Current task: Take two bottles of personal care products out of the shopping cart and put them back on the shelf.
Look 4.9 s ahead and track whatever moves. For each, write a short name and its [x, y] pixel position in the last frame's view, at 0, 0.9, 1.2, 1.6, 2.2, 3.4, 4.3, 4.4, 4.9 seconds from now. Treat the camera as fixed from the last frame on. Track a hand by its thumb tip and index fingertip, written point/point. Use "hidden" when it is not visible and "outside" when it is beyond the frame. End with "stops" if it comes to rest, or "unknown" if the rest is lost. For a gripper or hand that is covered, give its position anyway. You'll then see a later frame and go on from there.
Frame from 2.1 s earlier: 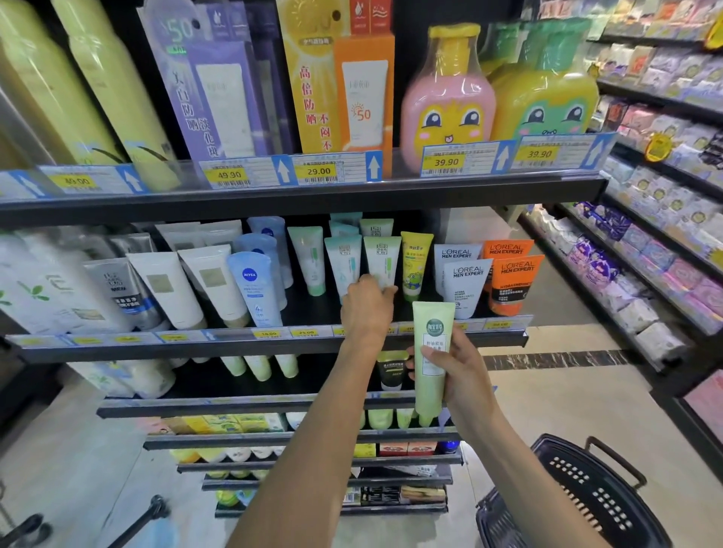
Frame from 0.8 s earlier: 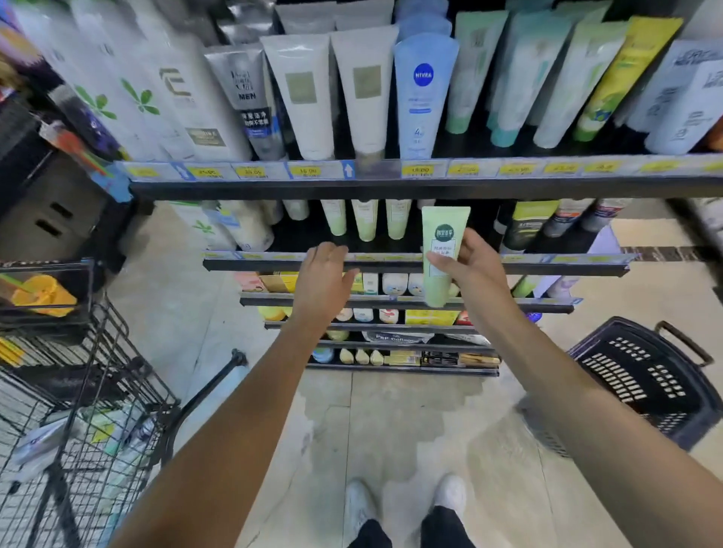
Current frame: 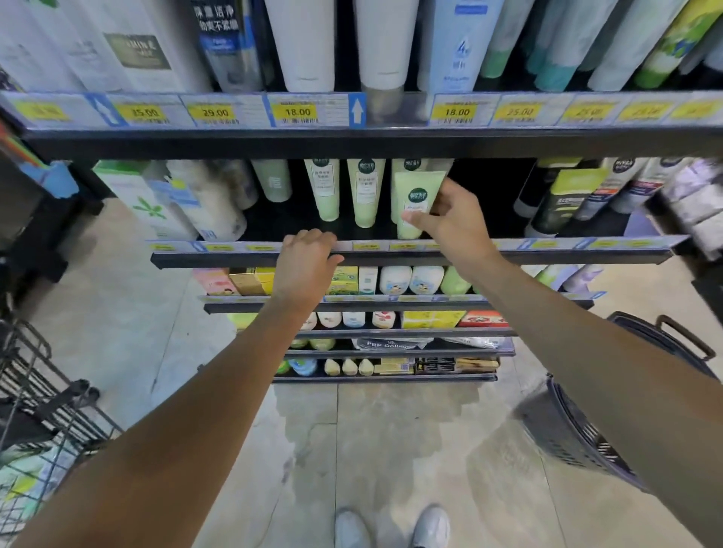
white tube: hidden hidden hidden hidden hidden outside [36, 529] [35, 530] outside
left hand: [337, 255]/[329, 244] [337, 257]/[328, 241] [336, 272]/[327, 236] [221, 406]/[202, 380] outside outside outside outside outside
right hand: [406, 216]/[414, 188] [402, 216]/[419, 190] [420, 240]/[437, 214] [313, 377]/[306, 336] outside outside [59, 522]/[52, 505] [58, 520]/[50, 506] [10, 506]/[1, 514]

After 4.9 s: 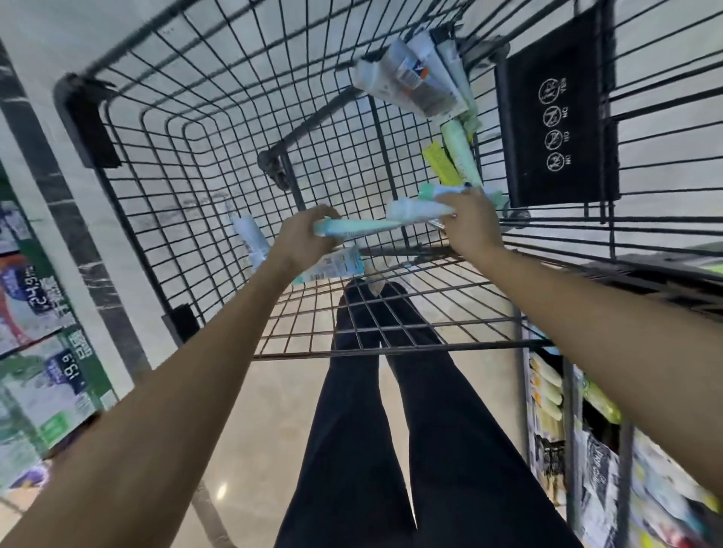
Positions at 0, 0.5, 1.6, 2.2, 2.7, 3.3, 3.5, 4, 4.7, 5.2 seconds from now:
light green tube with dark round logo: [352, 227] [318, 220] hidden hidden outside outside outside outside outside outside
white tube: [419, 209] [457, 173] hidden hidden outside outside outside outside outside outside
left hand: [338, 245]/[341, 224] [299, 268]/[296, 234] outside/[556, 514] unknown
right hand: [447, 219]/[433, 203] [497, 184]/[474, 162] unknown

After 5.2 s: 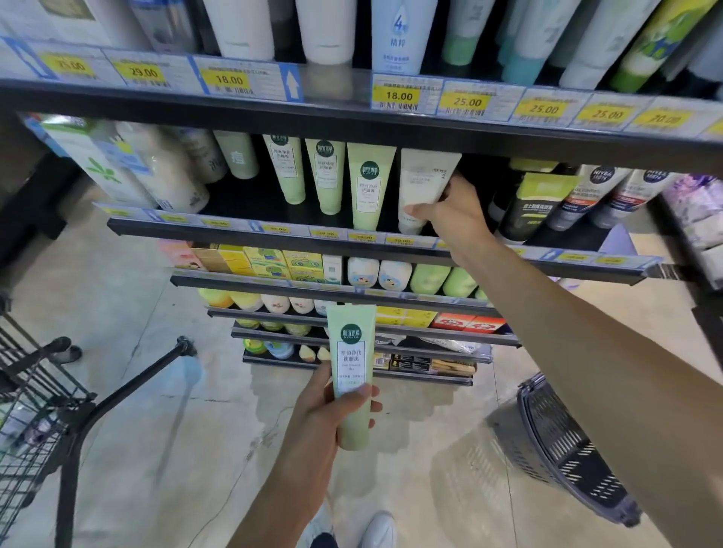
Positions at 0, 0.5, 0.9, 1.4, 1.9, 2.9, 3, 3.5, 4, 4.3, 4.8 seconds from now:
light green tube with dark round logo: [352, 373] [335, 396] [304, 341] [302, 184] [317, 179] [316, 181] [316, 181] [316, 181] hidden hidden hidden
left hand: [369, 395]/[363, 359] [353, 418]/[347, 384] [321, 380]/[312, 334] [313, 205]/[299, 179] [324, 203]/[313, 182] [264, 282]/[240, 254] [212, 352]/[192, 325] outside outside outside outside
right hand: [404, 211]/[422, 180] [402, 197]/[429, 168] [414, 223]/[422, 216] [383, 246]/[396, 233] [383, 251]/[396, 236] [344, 333]/[348, 293] [294, 374]/[303, 335] outside outside outside outside

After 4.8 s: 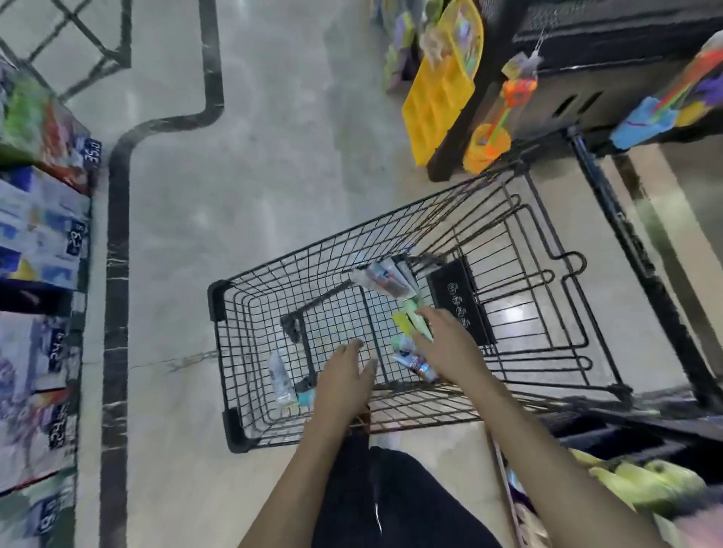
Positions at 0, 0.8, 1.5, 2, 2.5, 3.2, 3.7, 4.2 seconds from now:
silver Nivea Men tube: [387, 279] [386, 278] [377, 297] [344, 291] [345, 293] [341, 295] [350, 295] [448, 468]
black and lime green tube: hidden [391, 261] [391, 261] [387, 264] [385, 275] [390, 284] [421, 302] [570, 547]
left hand: [374, 357]/[360, 342] [384, 261]/[356, 272] [370, 290]/[362, 293] [345, 301]/[338, 288] [341, 297]/[334, 294] [344, 311]/[337, 299] [352, 327]/[348, 296] outside/[454, 480]
right hand: [414, 333]/[417, 314] [400, 275]/[406, 272] [397, 278]/[397, 285] [397, 260]/[379, 278] [384, 276]/[376, 283] [380, 303]/[383, 295] [402, 315]/[405, 298] [520, 526]/[530, 474]

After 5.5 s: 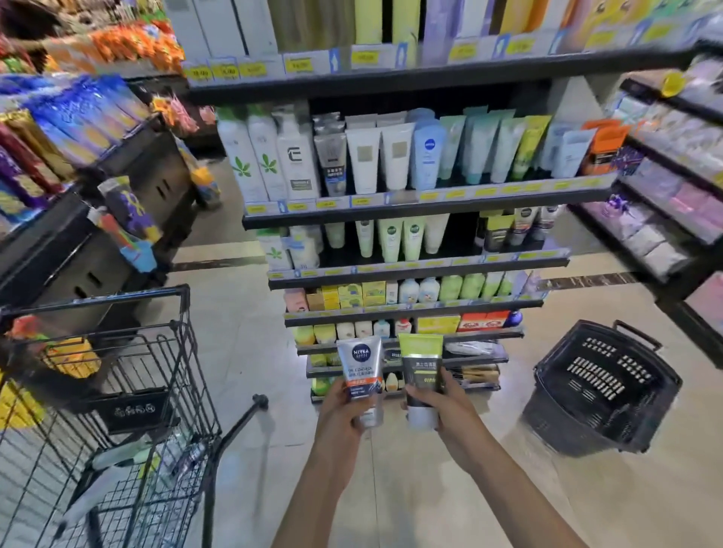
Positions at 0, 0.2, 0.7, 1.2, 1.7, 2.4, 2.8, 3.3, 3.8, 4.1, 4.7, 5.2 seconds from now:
silver Nivea Men tube: [363, 379] [399, 359] [453, 319] [454, 284] [453, 276] [442, 287] [445, 288] [474, 295] [559, 251] [542, 232] [536, 223] [531, 230]
black and lime green tube: [421, 379] [458, 361] [503, 320] [489, 259] [474, 232] [464, 235] stops
left hand: [382, 403]/[369, 375] [420, 381]/[403, 359] [469, 339]/[452, 319] [468, 303]/[455, 286] [466, 294]/[451, 280] [455, 304]/[437, 289] [459, 304]/[440, 291] [486, 312]/[471, 299] [568, 266]/[553, 254] [555, 243]/[539, 240] [546, 229]/[526, 225] [538, 240]/[521, 235]
right hand: [402, 393]/[412, 372] [439, 376]/[443, 356] [488, 328]/[490, 317] [476, 273]/[483, 264] [463, 239]/[472, 231] [457, 244]/[469, 238] [461, 246]/[473, 242] [505, 257]/[506, 252] [561, 250]/[558, 242] [557, 251]/[556, 252] stops

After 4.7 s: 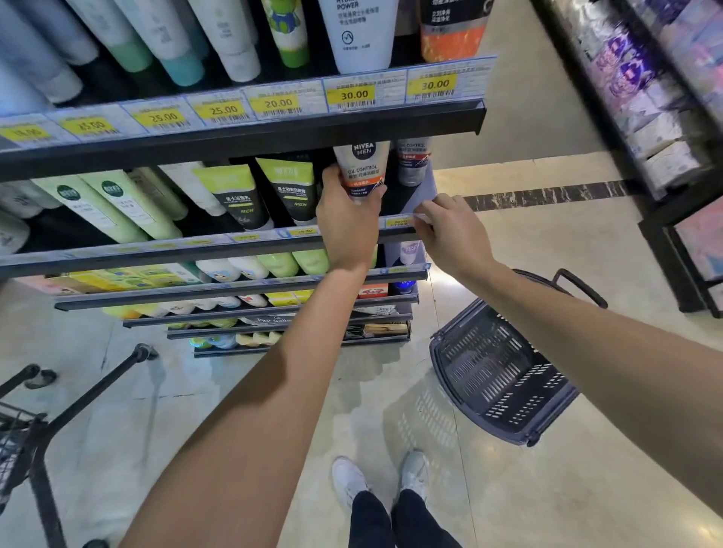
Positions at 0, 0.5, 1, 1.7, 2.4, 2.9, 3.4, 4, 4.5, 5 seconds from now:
left hand: [382, 182]/[350, 171] [379, 200]/[351, 187] [366, 223]/[329, 194] outside outside outside outside outside outside outside
right hand: [418, 216]/[420, 217] [417, 218]/[420, 220] [415, 243]/[421, 208] [64, 487]/[65, 442] outside outside outside outside outside outside

